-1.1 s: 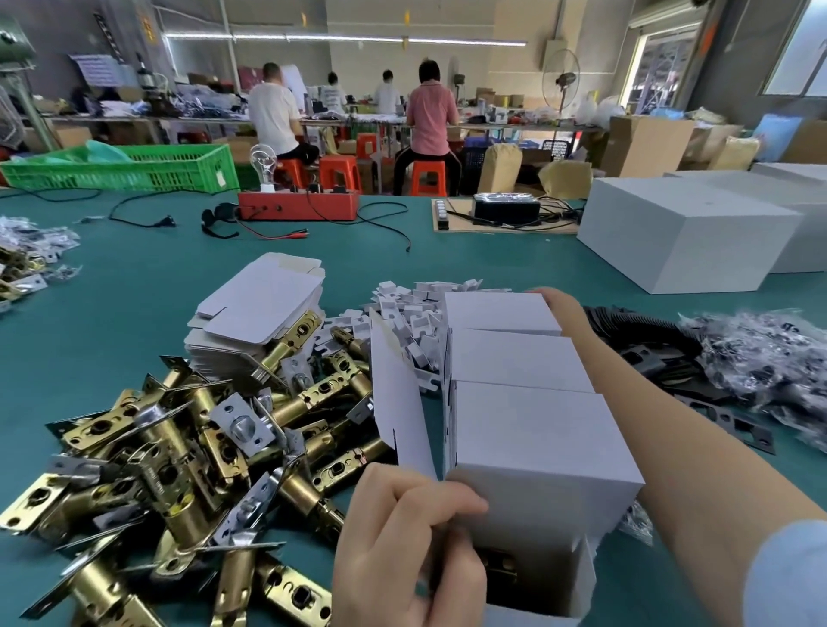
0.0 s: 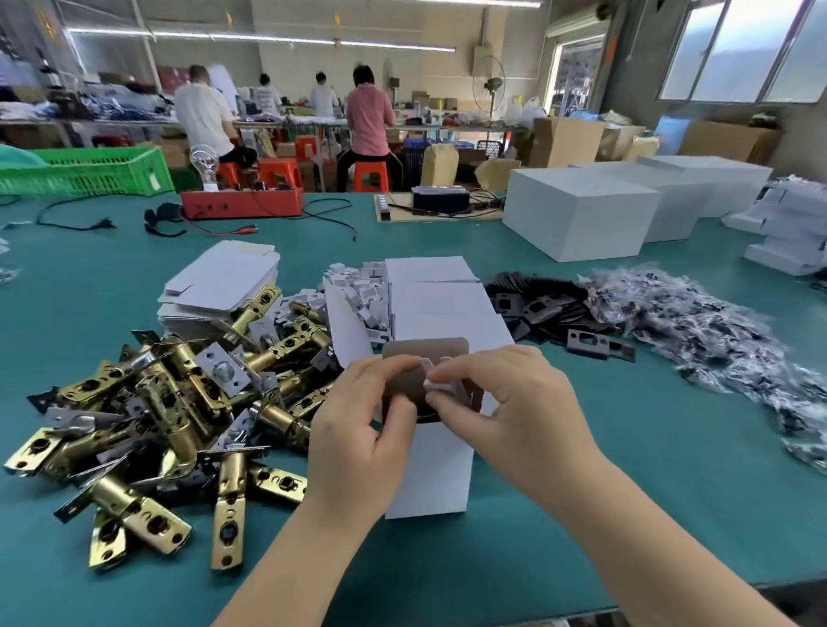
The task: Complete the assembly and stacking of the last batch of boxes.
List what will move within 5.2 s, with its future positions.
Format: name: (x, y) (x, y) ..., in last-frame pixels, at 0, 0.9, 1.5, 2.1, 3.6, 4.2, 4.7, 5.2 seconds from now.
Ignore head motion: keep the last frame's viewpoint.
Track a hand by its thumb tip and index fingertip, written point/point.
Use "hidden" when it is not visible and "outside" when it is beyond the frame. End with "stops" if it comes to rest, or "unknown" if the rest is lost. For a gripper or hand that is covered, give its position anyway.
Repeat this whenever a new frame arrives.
black metal strike plate: (591, 343) (591, 343) (577, 340) (568, 320) hidden hidden hidden hidden
small clear bag of screws: hidden hidden hidden hidden hidden hidden (659, 378) (635, 384)
left hand: (402, 389)/(426, 355) (401, 397)/(431, 372) (397, 399)/(428, 376) (409, 383)/(438, 376) (373, 390)/(408, 362) stops
right hand: (437, 393)/(433, 384) (441, 386)/(417, 395) (577, 351)/(589, 337) (567, 314)/(560, 301) (432, 387)/(398, 392) (668, 380)/(686, 350) (652, 380)/(672, 382) (500, 404)/(499, 387)

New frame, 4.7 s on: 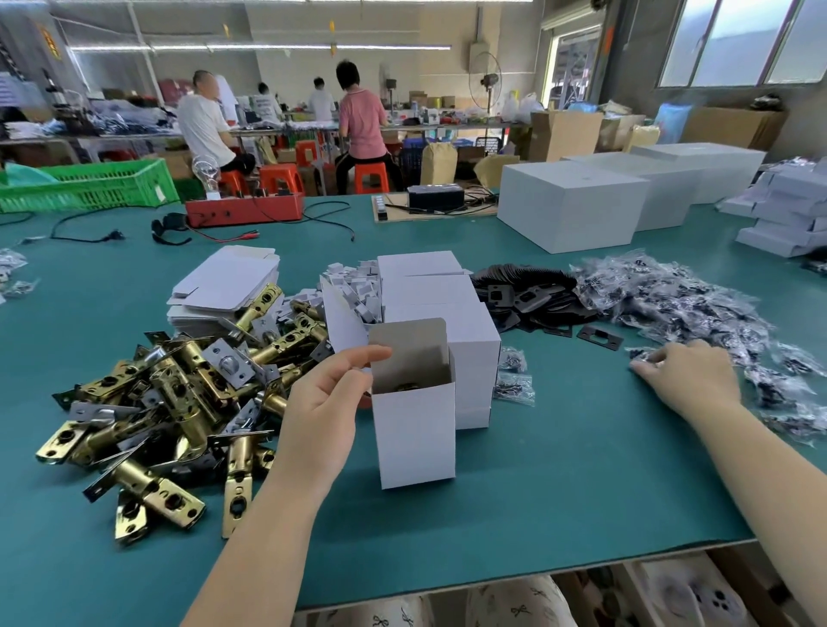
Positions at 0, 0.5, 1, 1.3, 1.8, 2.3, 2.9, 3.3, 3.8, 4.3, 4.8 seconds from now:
small clear bag of screws: (514, 389) (508, 386) (495, 317) (384, 383) hidden hidden hidden hidden hidden hidden hidden
small clear bag of screws: (642, 356) (614, 360) stops
left hand: (363, 371)/(394, 348) (363, 373)/(395, 349) (366, 373)/(395, 350) (366, 380)/(396, 349) (367, 380)/(396, 351) (374, 373)/(368, 328) (382, 366)/(407, 343) (400, 390)/(412, 364) (400, 374)/(413, 365) (396, 393)/(410, 371) (380, 392)/(372, 372)
right hand: (639, 360)/(659, 362) (492, 387)/(492, 372) (507, 299)/(520, 283) (395, 358)/(383, 351) (407, 362)/(414, 374) (460, 350)/(447, 330) (439, 362)/(435, 315) (430, 381)/(418, 367) (431, 366)/(413, 362) (437, 380)/(422, 372) (410, 477)/(456, 369)

